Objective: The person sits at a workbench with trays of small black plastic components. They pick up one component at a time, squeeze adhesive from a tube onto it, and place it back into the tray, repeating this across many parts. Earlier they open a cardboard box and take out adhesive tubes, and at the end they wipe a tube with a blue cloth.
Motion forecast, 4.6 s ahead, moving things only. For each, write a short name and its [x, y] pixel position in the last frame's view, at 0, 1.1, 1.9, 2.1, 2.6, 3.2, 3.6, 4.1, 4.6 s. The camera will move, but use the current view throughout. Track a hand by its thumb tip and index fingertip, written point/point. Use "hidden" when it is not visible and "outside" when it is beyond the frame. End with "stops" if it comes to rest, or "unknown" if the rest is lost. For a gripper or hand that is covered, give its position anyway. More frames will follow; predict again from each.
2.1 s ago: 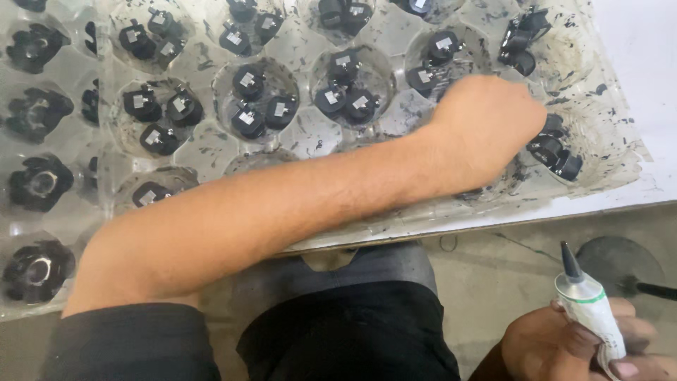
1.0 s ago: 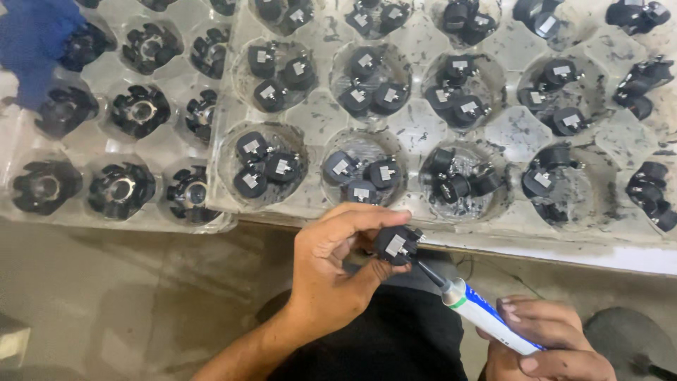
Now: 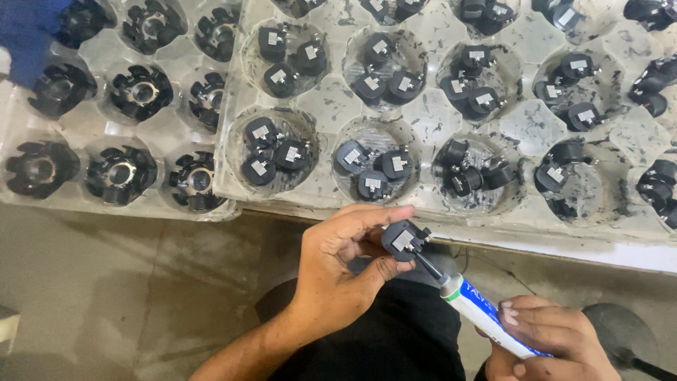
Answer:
white and blue adhesive tube: [478, 310] [497, 320] [671, 380] outside outside [595, 334] [557, 326] [539, 324] [534, 323]
small black plastic component: [402, 239] [424, 267] [601, 201] stops
small black plastic component: [551, 177] [551, 177] hidden hidden hidden [522, 249] [496, 243] [483, 244] [472, 240]
left hand: [401, 262]/[408, 213] [419, 285]/[437, 251] [599, 211]/[638, 188] [609, 210]/[640, 191] [588, 200]/[595, 160] [535, 271]/[544, 214] [500, 256]/[522, 216] [485, 262]/[509, 216] [476, 262]/[494, 215]
right hand: [499, 361]/[513, 351] [530, 370]/[545, 364] [676, 375]/outside outside outside [616, 380]/[643, 377] [586, 374]/[601, 372] [554, 349]/[595, 376] [564, 367]/[591, 366]

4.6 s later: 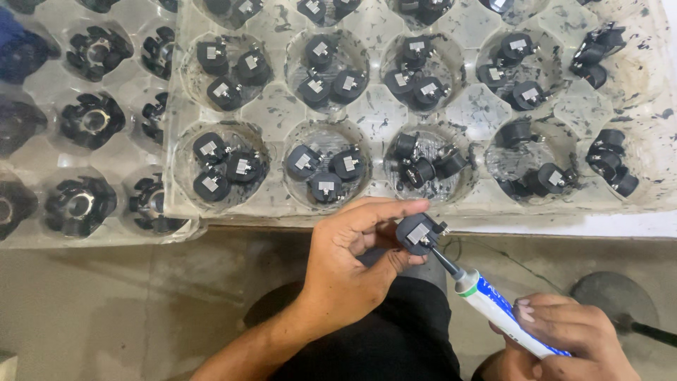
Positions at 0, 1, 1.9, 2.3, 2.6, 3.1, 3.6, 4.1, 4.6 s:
white and blue adhesive tube: [494, 307] [497, 307] [645, 343] [642, 333] [656, 335] [551, 309] [487, 308] [474, 308] [471, 309]
small black plastic component: [417, 233] [425, 257] [494, 199] [517, 179] stops
small black plastic component: [515, 132] [515, 132] hidden hidden hidden [428, 236] [401, 234] [396, 240] [391, 236]
left hand: [416, 256]/[423, 207] [412, 271]/[428, 240] [548, 198]/[527, 158] [529, 132]/[583, 120] [550, 129]/[610, 114] [478, 252]/[483, 198] [403, 248]/[408, 211] [393, 266]/[395, 219] [388, 262]/[390, 214]
right hand: [525, 347]/[547, 344] [512, 338]/[547, 345] [648, 345]/outside [643, 336]/[663, 375] [640, 331]/[654, 364] [572, 325]/[613, 342] [495, 334]/[530, 348] [490, 328]/[518, 345] [476, 325]/[498, 338]

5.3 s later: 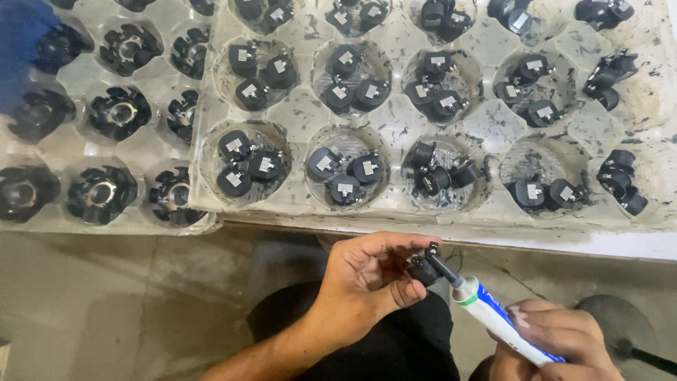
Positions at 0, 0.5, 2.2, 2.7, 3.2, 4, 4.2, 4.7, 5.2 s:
white and blue adhesive tube: [494, 317] [490, 315] [396, 283] [366, 287] [305, 276] [174, 253] [181, 262] [178, 261] [205, 253]
blue cloth: [20, 47] [20, 47] hidden hidden outside [126, 209] [130, 220] [120, 239] [154, 233]
left hand: [424, 287]/[429, 241] [407, 277]/[419, 246] unknown
right hand: [502, 322]/[545, 351] [503, 336]/[537, 354] [414, 288]/[430, 273] [404, 293]/[397, 282] [319, 290]/[330, 264] [189, 260]/[214, 258] [192, 270]/[218, 258] [251, 285]/[260, 233] [265, 264]/[283, 218]

